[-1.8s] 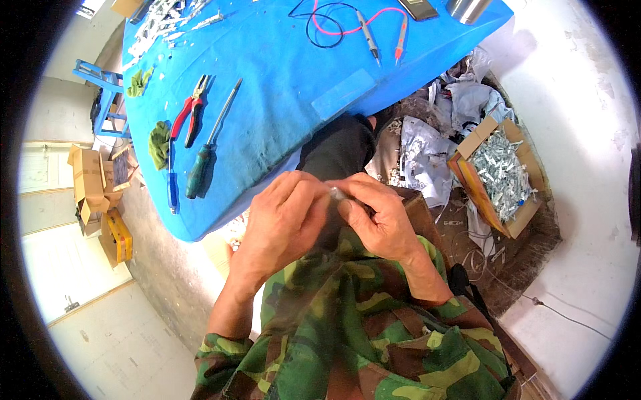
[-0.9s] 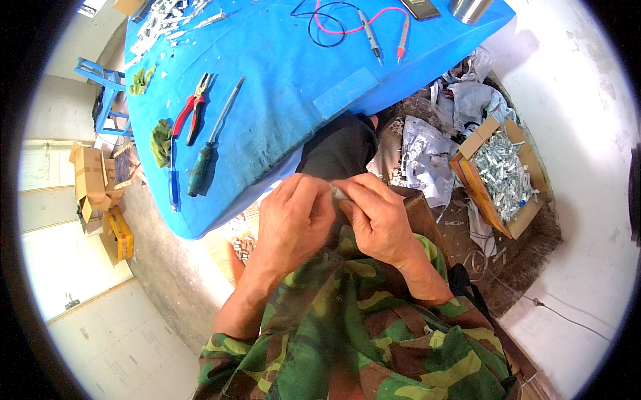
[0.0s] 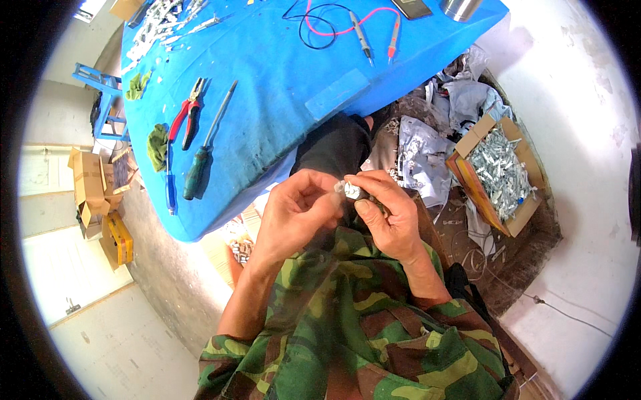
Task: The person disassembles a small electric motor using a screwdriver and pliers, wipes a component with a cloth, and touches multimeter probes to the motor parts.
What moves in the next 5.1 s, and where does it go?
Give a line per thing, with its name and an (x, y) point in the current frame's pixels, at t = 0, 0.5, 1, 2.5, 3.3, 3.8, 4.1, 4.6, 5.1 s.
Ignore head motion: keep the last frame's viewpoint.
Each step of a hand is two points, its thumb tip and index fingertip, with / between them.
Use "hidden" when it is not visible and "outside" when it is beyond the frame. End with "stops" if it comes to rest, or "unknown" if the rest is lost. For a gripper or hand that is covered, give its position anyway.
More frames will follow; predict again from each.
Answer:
small silver electric motor: hidden hidden hidden hidden hidden (361, 169) (352, 173) (341, 181) (339, 194)
white plastic motor housing: (353, 190) (350, 198) (349, 196) (346, 193) (368, 176) (346, 191) (332, 191) (321, 195) (315, 205)
small white plastic end cap: (340, 187) (342, 191) hidden (333, 215) hidden hidden hidden hidden hidden
left hand: (339, 192)/(337, 190) (337, 191)/(341, 192) (336, 194)/(337, 196) (334, 191)/(333, 197) (278, 203)/(278, 206) (266, 220)/(267, 215) (263, 223)/(266, 215) (279, 224)/(266, 209) (311, 218)/(304, 200)
right hand: (358, 204)/(351, 179) (359, 209)/(352, 183) (358, 206)/(351, 184) (354, 200)/(350, 185) (371, 186)/(366, 162) (367, 175)/(362, 158) (357, 178)/(355, 162) (338, 182)/(339, 170) (325, 197)/(325, 186)

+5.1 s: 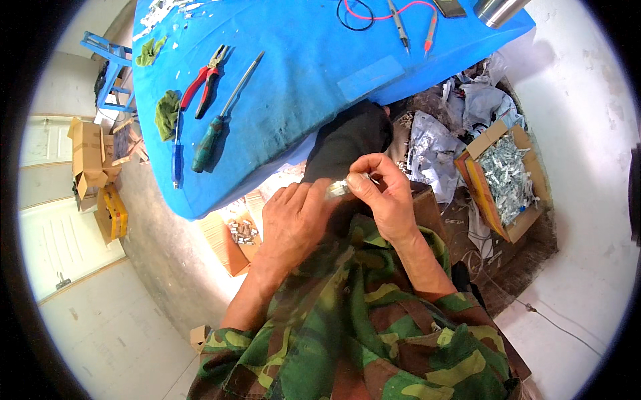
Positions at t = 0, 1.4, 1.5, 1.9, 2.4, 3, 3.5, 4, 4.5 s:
small silver electric motor: (365, 179) (316, 185) (315, 187) (315, 184) (318, 182) (322, 181) (325, 184) (326, 187) (320, 192)
white plastic motor housing: (338, 188) (304, 186) (303, 190) (302, 186) (303, 186) (272, 197) (294, 186) (289, 185) (283, 188)
left hand: (331, 202)/(326, 182) (306, 195)/(294, 201) (305, 197)/(292, 202) (303, 195)/(293, 197) (309, 193)/(299, 199) (278, 200)/(271, 197) (304, 191)/(303, 190) (301, 184)/(305, 192) (298, 188)/(300, 186)
right hand: (351, 181)/(351, 170) (318, 192)/(321, 179) (318, 194)/(320, 181) (318, 192)/(319, 178) (320, 188)/(321, 175) (319, 183)/(321, 171) (324, 184)/(324, 173) (324, 186)/(324, 175) (318, 196)/(320, 180)

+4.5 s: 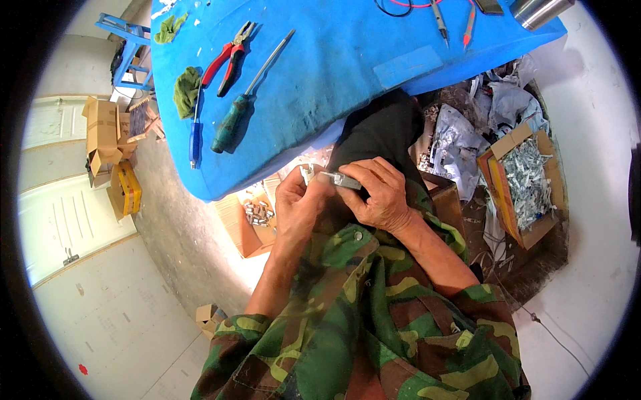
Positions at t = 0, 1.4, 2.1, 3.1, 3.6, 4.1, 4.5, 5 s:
small silver electric motor: (347, 181) (352, 153) (362, 146) (301, 100) (295, 107) (296, 110) (293, 114) (290, 112)
white plastic motor housing: (307, 174) (273, 138) hidden hidden hidden hidden hidden hidden
left hand: (323, 174)/(326, 173) (293, 143)/(297, 132) (360, 165)/(356, 166) (203, 151)/(201, 152) (211, 146)/(198, 143) stops
right hand: (344, 184)/(348, 169) (347, 158)/(349, 149) (359, 148)/(355, 144) (300, 107)/(302, 95) (298, 111)/(294, 96) (296, 118)/(293, 97) stops

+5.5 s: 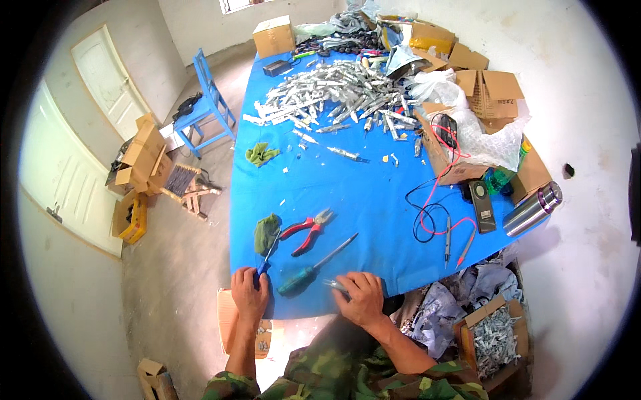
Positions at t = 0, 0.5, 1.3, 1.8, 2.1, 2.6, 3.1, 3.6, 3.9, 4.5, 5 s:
green-handled screwdriver: (306, 275) (306, 275) (306, 275) (306, 275) (302, 274) (275, 279) (268, 299) (274, 299) (279, 295) (306, 291) (321, 268)
left hand: (262, 276)/(255, 271) (263, 279)/(256, 273) (264, 279)/(257, 273) (262, 276)/(254, 269) (289, 283)/(279, 270) (268, 285)/(263, 273) (260, 301)/(254, 296) (266, 300)/(261, 291) (271, 302)/(270, 286) (308, 291)/(308, 279) (329, 271)/(321, 261)

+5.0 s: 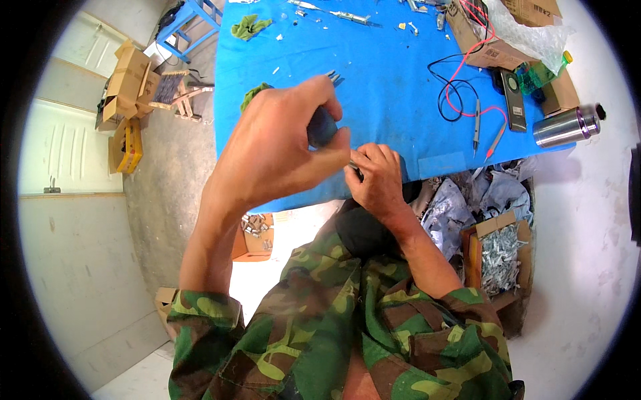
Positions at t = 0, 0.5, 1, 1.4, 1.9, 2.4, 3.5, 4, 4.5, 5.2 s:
green-handled screwdriver: (322, 128) (334, 114) (334, 114) (341, 113) (334, 120) (337, 109) (330, 113) (322, 118) stops
red and black pliers: (332, 78) (332, 78) (332, 78) (332, 78) (307, 90) (260, 55) (204, 160) hidden (75, 109) (285, 163)
left hand: (333, 134)/(322, 119) (356, 121)/(326, 105) (263, 105)/(259, 102) (266, 153)/(246, 145) (307, 110)/(301, 93) (269, 88)/(266, 79) (226, 133)/(220, 83) unknown
right hand: (351, 169)/(348, 156) (313, 156)/(318, 110) (285, 120)/(308, 116) (293, 118)/(311, 114) (294, 122)/(307, 114) (298, 113)/(316, 113) (291, 120)/(301, 113) (285, 125)/(303, 121) (290, 123)/(313, 124) (290, 122)/(303, 116)

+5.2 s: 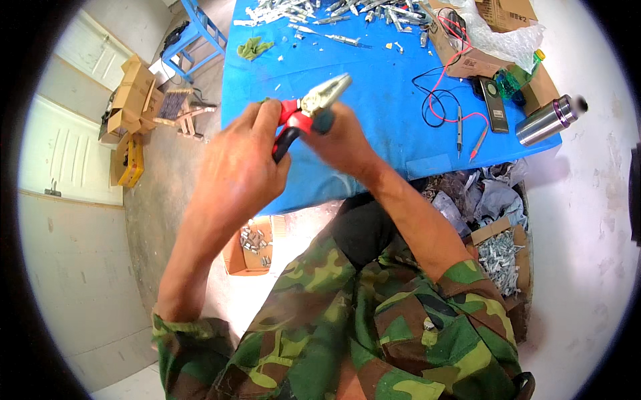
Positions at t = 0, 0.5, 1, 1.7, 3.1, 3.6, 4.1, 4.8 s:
green-handled screwdriver: (324, 121) (432, 86) (413, 155) (386, 250) (497, 245) (471, 208) (414, 148) (384, 139)
red and black pliers: (296, 113) (229, 105) (288, 158) stops
left hand: (200, 99)/(197, 60) (238, 130)/(226, 115) (290, 171)/(275, 152) (322, 204)/(320, 196) (327, 178)/(323, 178) (284, 213)/(280, 212) (227, 228)/(225, 225) (234, 202)/(232, 201)
right hand: (293, 123)/(304, 119) (386, 72)/(401, 85) (395, 158)/(404, 154) (384, 254)/(389, 244) (486, 244)/(487, 247) (457, 208)/(462, 203) (409, 153)/(414, 134) (350, 164)/(362, 155)

